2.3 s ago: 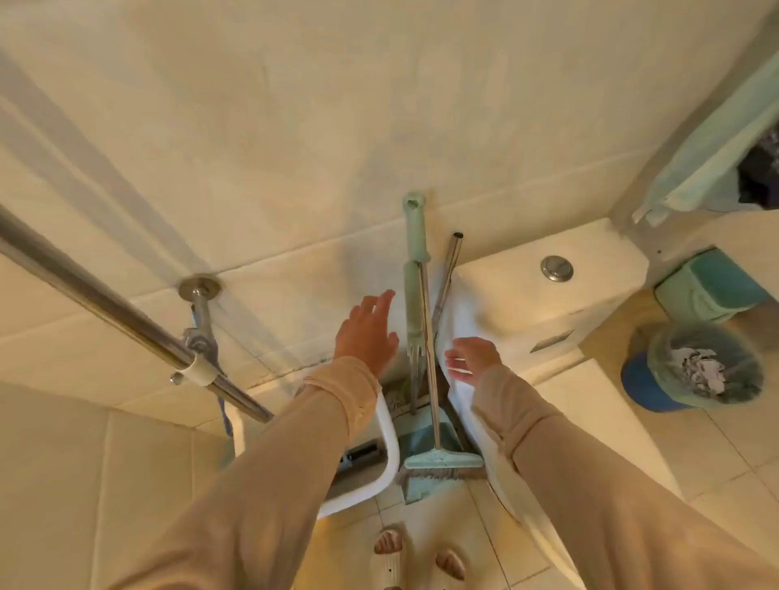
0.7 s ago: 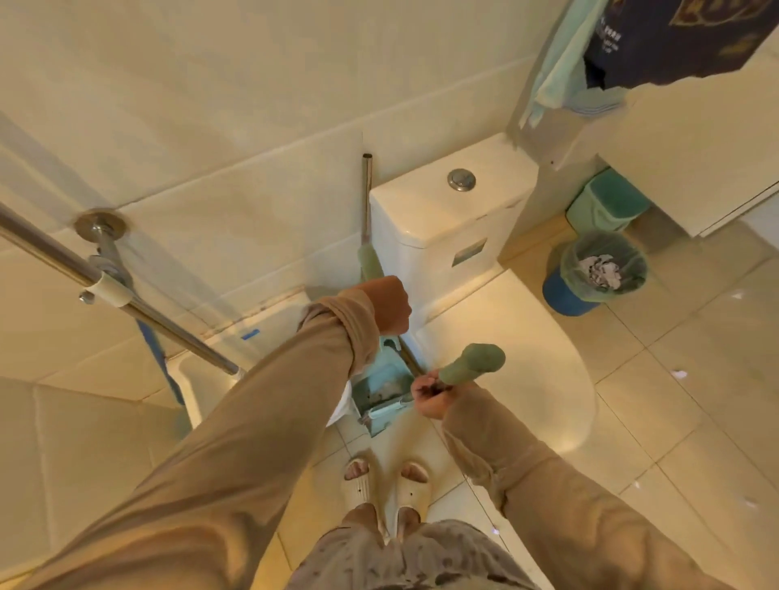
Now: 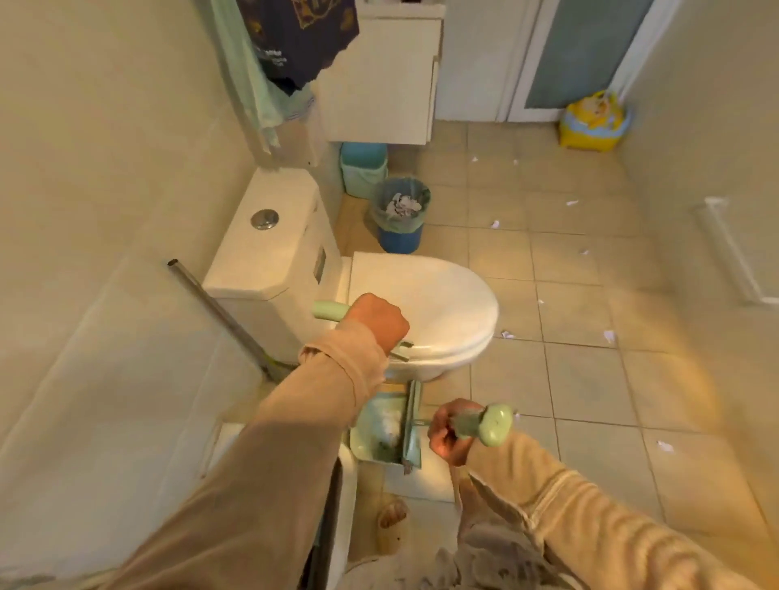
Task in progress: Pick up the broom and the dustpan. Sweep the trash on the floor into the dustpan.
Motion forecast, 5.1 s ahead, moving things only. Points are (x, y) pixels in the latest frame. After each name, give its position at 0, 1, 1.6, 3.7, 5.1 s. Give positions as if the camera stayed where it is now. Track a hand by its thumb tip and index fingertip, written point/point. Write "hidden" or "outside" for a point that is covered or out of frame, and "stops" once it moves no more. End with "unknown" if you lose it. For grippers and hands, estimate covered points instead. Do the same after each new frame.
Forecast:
green broom with metal shaft: (441, 423) (656, 474) (660, 546) outside (765, 375)
green long-handled dustpan: (382, 426) (544, 477) (557, 485) (745, 461) (619, 357)
left hand: (380, 329)/(381, 328) (518, 417)/(511, 407) (538, 431)/(530, 419) (776, 399)/(764, 391) (588, 317)/(576, 315)
right hand: (443, 415)/(448, 415) (645, 493)/(660, 496) outside outside outside

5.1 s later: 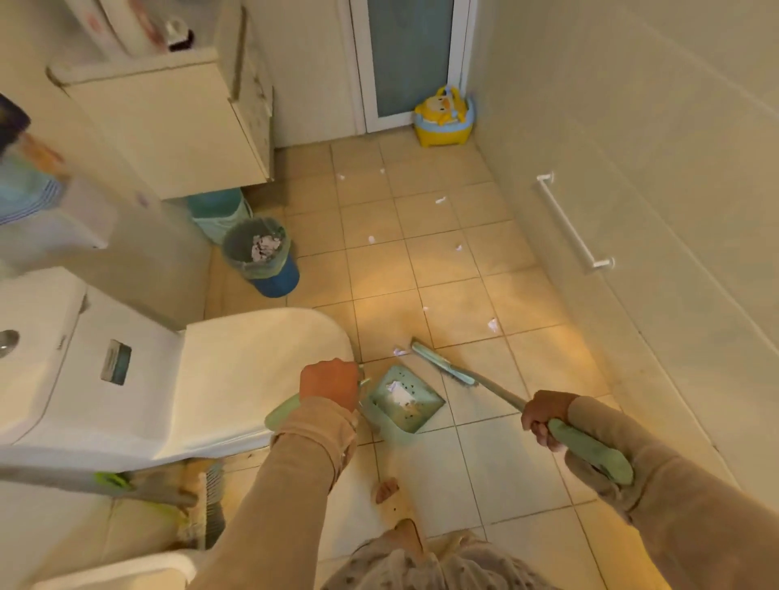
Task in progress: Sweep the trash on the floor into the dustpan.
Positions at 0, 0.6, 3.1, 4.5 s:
green broom with metal shaft: (511, 399) (452, 332) (565, 300) (514, 210)
green long-handled dustpan: (403, 403) (373, 361) (503, 286) (455, 248)
left hand: (345, 378)/(343, 374) (317, 343)/(317, 341) (470, 253)/(466, 254) (406, 238)/(399, 243)
right hand: (536, 430)/(538, 429) (466, 354)/(465, 358) (579, 328)/(581, 318) (530, 227)/(537, 222)

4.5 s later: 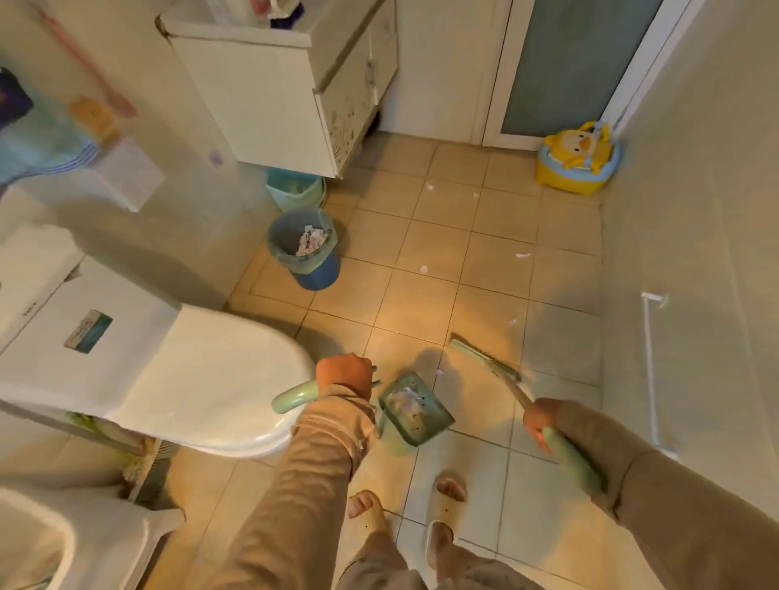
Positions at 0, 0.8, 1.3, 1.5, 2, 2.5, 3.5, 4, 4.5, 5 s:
green broom with metal shaft: (521, 397) (542, 448) (508, 457) (515, 436) (562, 382) (644, 298) (657, 312) (612, 309) (663, 309) (611, 254)
green long-handled dustpan: (414, 410) (412, 430) (396, 429) (395, 425) (432, 376) (521, 294) (533, 272) (533, 272) (534, 281) (505, 276)
left hand: (356, 373)/(355, 367) (354, 400)/(346, 382) (364, 393)/(346, 384) (360, 377)/(345, 365) (417, 317)/(404, 306) (500, 250)/(486, 244) (518, 230)/(504, 230) (514, 238)/(503, 239) (498, 241)/(486, 237) (450, 250)/(432, 251)
right hand: (533, 429)/(536, 438) (570, 483)/(577, 480) (529, 488)/(533, 485) (533, 456)/(545, 457) (573, 417)/(587, 411) (658, 330)/(671, 315) (682, 346)/(696, 330) (625, 340)/(628, 333) (665, 338)/(697, 320) (613, 272)/(636, 257)

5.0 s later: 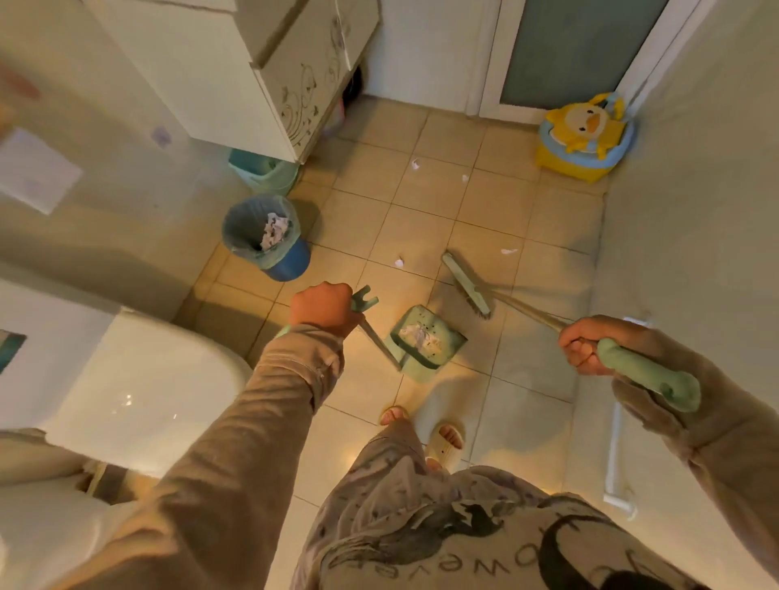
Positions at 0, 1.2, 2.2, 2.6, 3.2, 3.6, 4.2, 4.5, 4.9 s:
green broom with metal shaft: (554, 324) (452, 180) (455, 211) (484, 216) (562, 217) (619, 168) (587, 181) (609, 189) (569, 180)
green long-handled dustpan: (425, 341) (381, 233) (371, 229) (370, 229) (452, 201) (489, 181) (509, 155) (507, 153) (502, 150)
left hand: (359, 306)/(341, 303) (324, 221)/(309, 222) (322, 214)/(309, 213) (325, 204)/(312, 201) (421, 163)/(409, 162) (474, 134)/(463, 131) (487, 119)/(478, 118) (484, 114)/(474, 117) (479, 115)/(472, 118)
right hand: (557, 343)/(578, 339) (462, 203)/(462, 192) (468, 230)/(468, 224) (499, 237)/(510, 211) (567, 244)/(579, 225) (625, 193)/(636, 176) (587, 204)/(590, 198) (616, 211)/(629, 194) (569, 207)/(569, 201)

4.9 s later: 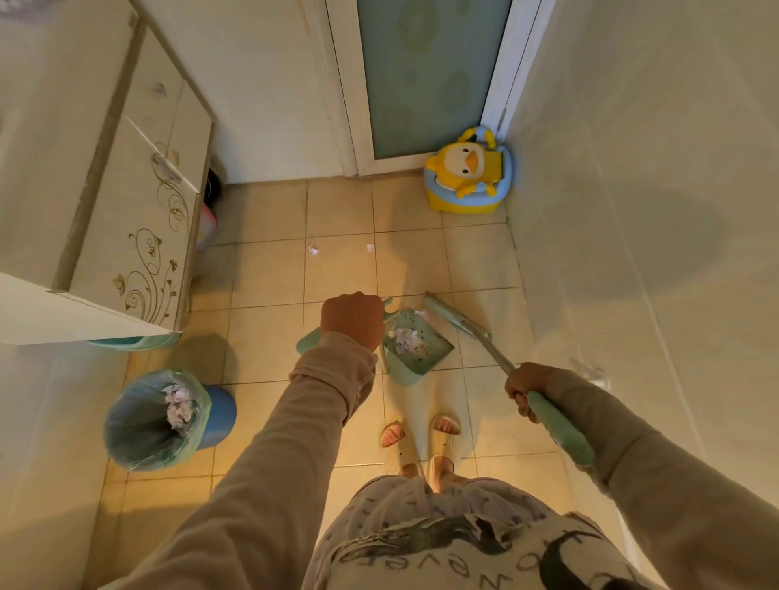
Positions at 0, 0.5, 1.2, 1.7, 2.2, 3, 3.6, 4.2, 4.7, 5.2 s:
green broom with metal shaft: (504, 364) (540, 367) (512, 251) (478, 154) (423, 123) (478, 137) (458, 170) (401, 103) (333, 67) (375, 58)
green long-handled dustpan: (415, 346) (407, 339) (399, 274) (406, 222) (373, 189) (374, 184) (363, 196) (339, 179) (334, 146) (336, 151)
left hand: (372, 314)/(364, 313) (369, 302)/(362, 301) (345, 253)/(331, 257) (347, 208)/(330, 216) (323, 185)/(315, 194) (323, 178)/(315, 186) (318, 181)/(309, 186) (284, 180)/(274, 190) (289, 161)/(283, 174) (294, 161)/(286, 172)
right hand: (515, 396)/(516, 401) (556, 396)/(567, 392) (527, 272)/(534, 258) (491, 167)/(499, 160) (440, 142)/(440, 131) (501, 146)/(505, 125) (483, 180)/(483, 167) (422, 108)/(424, 88) (357, 73)/(357, 59) (386, 56)/(393, 42)

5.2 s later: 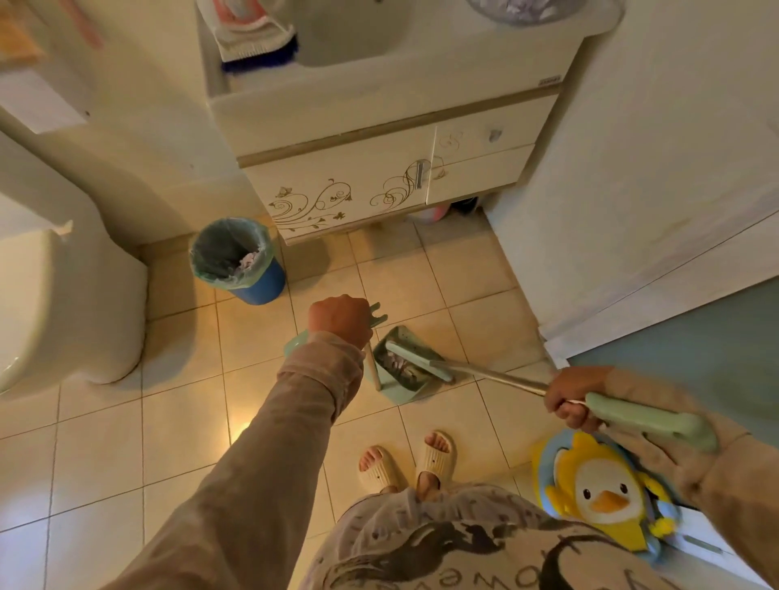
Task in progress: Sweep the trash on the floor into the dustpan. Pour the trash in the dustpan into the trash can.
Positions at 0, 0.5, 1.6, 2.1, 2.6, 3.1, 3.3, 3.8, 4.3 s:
green broom with metal shaft: (536, 388) (540, 376) (382, 346) (295, 418) (285, 403) (248, 404) (239, 392) (254, 384) (267, 373)
green long-handled dustpan: (405, 364) (391, 370) (290, 434) (145, 462) (70, 406) (7, 329) (9, 298) (67, 268) (81, 260)
left hand: (366, 322)/(356, 317) (344, 357)/(334, 352) (245, 547)/(242, 523) (96, 568)/(104, 553) (26, 557)/(19, 539) outside/(5, 447) (5, 437)/(19, 409) (86, 425)/(77, 422) (76, 394)/(73, 373)
right hand: (550, 402)/(563, 414) (558, 398)/(578, 397) (402, 352)/(402, 354) (317, 429)/(308, 435) (306, 422)/(298, 432) (255, 396)/(244, 397) (244, 392)/(236, 391) (257, 394)/(257, 388) (275, 382)/(270, 371)

